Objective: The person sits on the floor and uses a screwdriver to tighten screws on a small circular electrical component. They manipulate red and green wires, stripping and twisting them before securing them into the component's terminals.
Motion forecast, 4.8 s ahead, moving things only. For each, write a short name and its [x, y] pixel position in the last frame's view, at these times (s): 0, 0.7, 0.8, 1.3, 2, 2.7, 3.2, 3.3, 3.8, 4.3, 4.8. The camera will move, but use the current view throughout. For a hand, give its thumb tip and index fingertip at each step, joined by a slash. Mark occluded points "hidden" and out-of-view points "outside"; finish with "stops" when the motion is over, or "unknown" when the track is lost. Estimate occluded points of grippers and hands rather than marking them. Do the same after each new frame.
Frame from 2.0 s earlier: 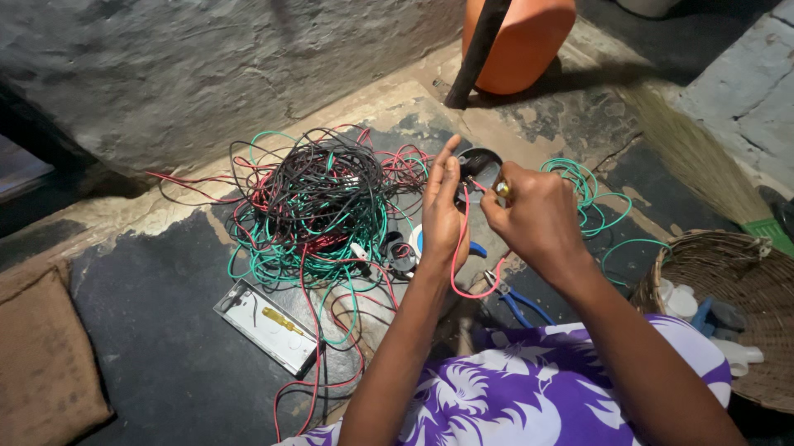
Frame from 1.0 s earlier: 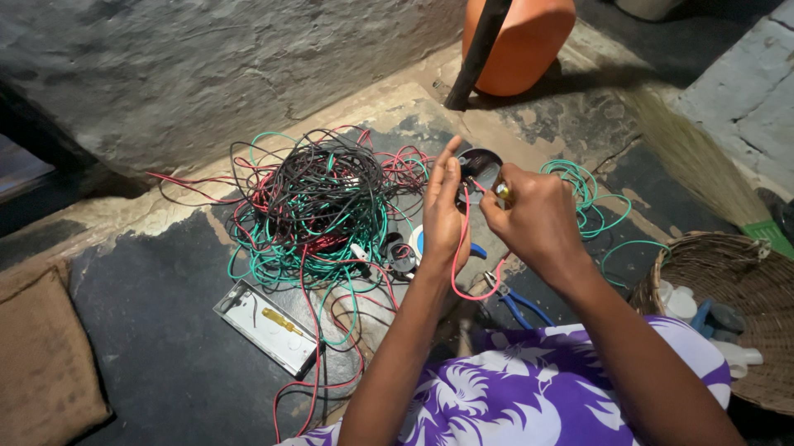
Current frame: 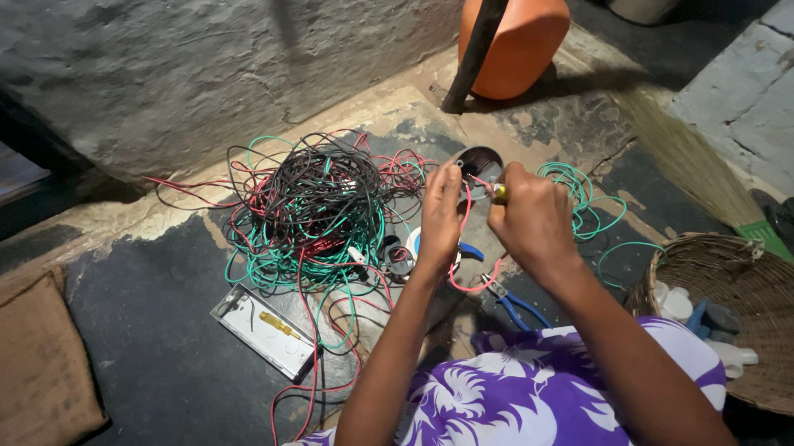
round black electrical holder: [479, 168] [471, 166] [468, 170] [469, 167] [454, 172] [463, 182] [470, 186] stops
yellow tester screwdriver: [499, 192] [488, 191] [486, 195] [501, 184] [491, 179] [515, 157] [496, 161] stops
left hand: [451, 170]/[466, 159] [443, 169]/[459, 157] [441, 170]/[460, 158] [441, 169]/[455, 157] [466, 186]/[449, 160] [466, 196]/[457, 173] [440, 172]/[465, 163] [442, 172]/[466, 164] [439, 170]/[463, 164] [436, 171]/[459, 168] [441, 174]/[463, 172]
right hand: [497, 193]/[510, 189] [491, 195]/[496, 187] [487, 201]/[496, 191] [479, 183]/[500, 180] [490, 187]/[483, 179] [529, 151]/[527, 128] [503, 162]/[509, 142] [503, 162]/[508, 141] [504, 160]/[512, 138] [497, 160]/[501, 129] [503, 153]/[508, 133]

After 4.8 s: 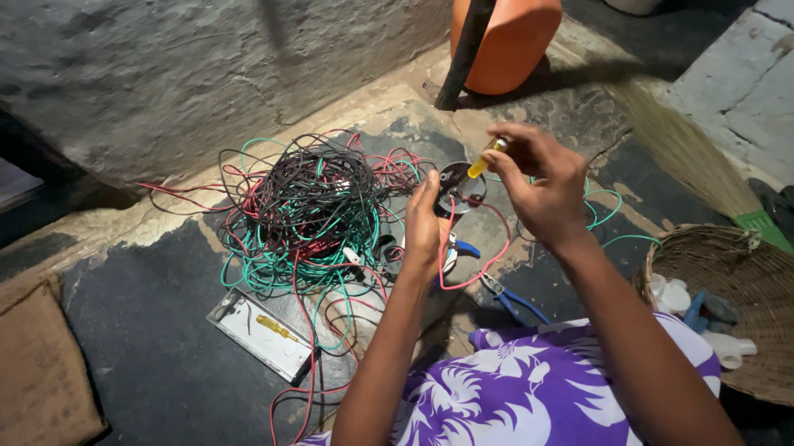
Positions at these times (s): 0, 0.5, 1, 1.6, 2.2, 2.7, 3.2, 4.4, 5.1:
round black electrical holder: [459, 186] [456, 185] [459, 184] [464, 186] [457, 184] [445, 182] [445, 173] stops
short red wire: [474, 280] [471, 278] [472, 278] [477, 279] [472, 274] [464, 265] stops
left hand: [431, 174]/[454, 171] [425, 173]/[447, 166] [429, 172]/[451, 169] [436, 174]/[458, 173] [430, 169]/[450, 168] [416, 169]/[438, 166] [413, 161]/[435, 156] [418, 164]/[437, 160] [420, 162]/[442, 160]
right hand: [490, 152]/[494, 131] [496, 156]/[490, 117] [488, 157]/[490, 129] [483, 155]/[487, 132] [490, 153]/[493, 126] [490, 160]/[479, 133] [511, 162]/[490, 131] [501, 152]/[514, 133] [495, 153]/[507, 135]

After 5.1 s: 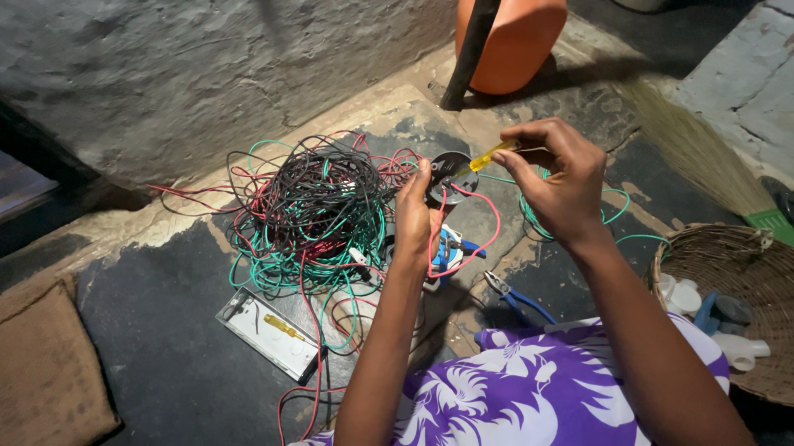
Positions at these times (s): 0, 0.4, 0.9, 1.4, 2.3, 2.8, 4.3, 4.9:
round black electrical holder: [452, 176] [453, 176] [455, 182] [457, 179] [457, 176] [457, 173] [473, 170] [470, 177]
short red wire: [466, 260] [468, 260] [472, 264] [474, 261] [476, 266] [484, 273] [511, 239] [488, 153]
yellow tester screwdriver: [484, 159] [478, 156] [476, 165] [483, 162] [555, 145] [500, 187] [540, 153] [543, 160]
left hand: [422, 162]/[445, 160] [423, 163]/[446, 161] [428, 169]/[449, 169] [427, 167]/[450, 164] [428, 166]/[444, 158] [429, 165]/[444, 160] [460, 180]/[472, 170] [452, 180]/[466, 164]
right hand: [495, 153]/[507, 135] [497, 151]/[491, 118] [489, 156]/[488, 135] [505, 149]/[490, 131] [526, 135]/[535, 141] [476, 194]/[484, 183] [503, 157]/[501, 159] [508, 161]/[498, 153]

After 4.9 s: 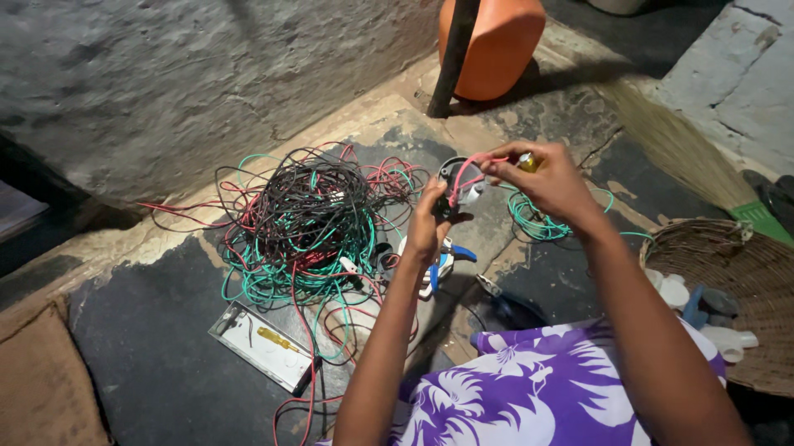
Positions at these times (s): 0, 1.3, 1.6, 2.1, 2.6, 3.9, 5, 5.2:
round black electrical holder: [458, 182] [461, 191] [465, 194] [468, 201] [471, 203] [470, 203] [465, 196] [467, 198]
short red wire: [473, 157] [413, 134] [414, 138] [426, 131] [412, 147] [428, 132] [473, 98] [474, 96]
yellow tester screwdriver: [526, 162] [523, 165] [508, 169] [507, 170] [498, 179] [505, 177] [541, 153] [539, 154]
left hand: [440, 186]/[453, 169] [444, 181]/[464, 184] [450, 187]/[467, 199] [447, 185]/[470, 201] [450, 183]/[468, 205] [447, 183]/[472, 192] [453, 179]/[442, 183] [455, 182]/[465, 168]
right hand: [492, 165]/[482, 157] [491, 181]/[495, 173] [476, 184]/[478, 161] [479, 184]/[478, 179] [488, 188]/[465, 163] [483, 192]/[482, 184] [503, 164]/[505, 159] [502, 165]/[505, 160]

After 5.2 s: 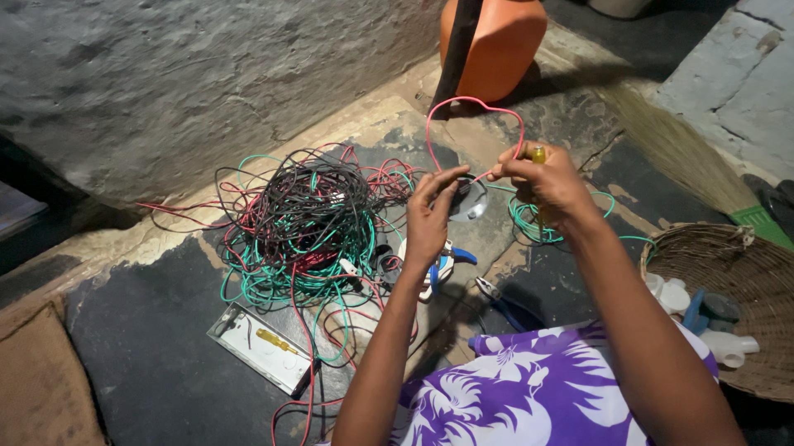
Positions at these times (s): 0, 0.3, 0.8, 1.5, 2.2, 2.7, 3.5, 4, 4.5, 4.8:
short red wire: [474, 99] [474, 100] [461, 109] [472, 116] [465, 130] [466, 129] [471, 124] [472, 114] [465, 110] [460, 124]
yellow tester screwdriver: [538, 157] [535, 159] [514, 174] [496, 187] [488, 190] [492, 186] [496, 183] stops
left hand: [455, 185]/[464, 171] [457, 184]/[469, 182] [460, 186]/[463, 187] [454, 185]/[465, 184] [458, 185]/[462, 183] [460, 187]/[464, 181] [465, 193]/[467, 187] [456, 186]/[465, 184] stops
right hand: [501, 168]/[504, 163] [498, 169]/[502, 164] [487, 175]/[500, 140] [478, 185]/[478, 174] [486, 188]/[473, 174] [473, 184]/[477, 174] [482, 182]/[481, 176] [475, 184]/[478, 174] [478, 183]/[477, 174] [468, 186]/[472, 176]

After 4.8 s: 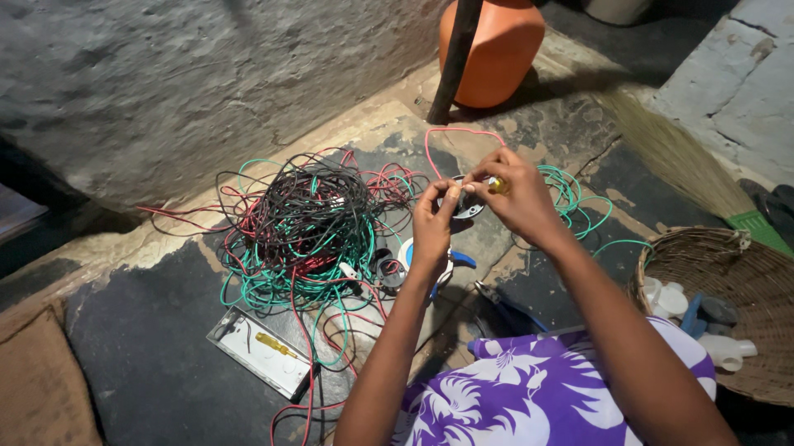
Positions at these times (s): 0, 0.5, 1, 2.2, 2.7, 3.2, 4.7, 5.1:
short red wire: [459, 129] [466, 126] [466, 124] [469, 114] [464, 112] stops
yellow tester screwdriver: [496, 185] [493, 188] [494, 188] [493, 190] [485, 196] [499, 192] [486, 203] [485, 202]
left hand: [455, 190]/[459, 189] [460, 193]/[461, 189] [460, 194]/[461, 188] [452, 192]/[460, 188] [455, 189]/[458, 192] [440, 190]/[452, 174] [446, 187]/[456, 168] [446, 188]/[456, 169]
right hand: [467, 189]/[471, 179] [470, 188]/[475, 179] [473, 185]/[477, 176] [474, 187]/[474, 175] [485, 197]/[468, 180] [474, 197]/[474, 186] [491, 210]/[476, 193] [490, 211]/[474, 195]

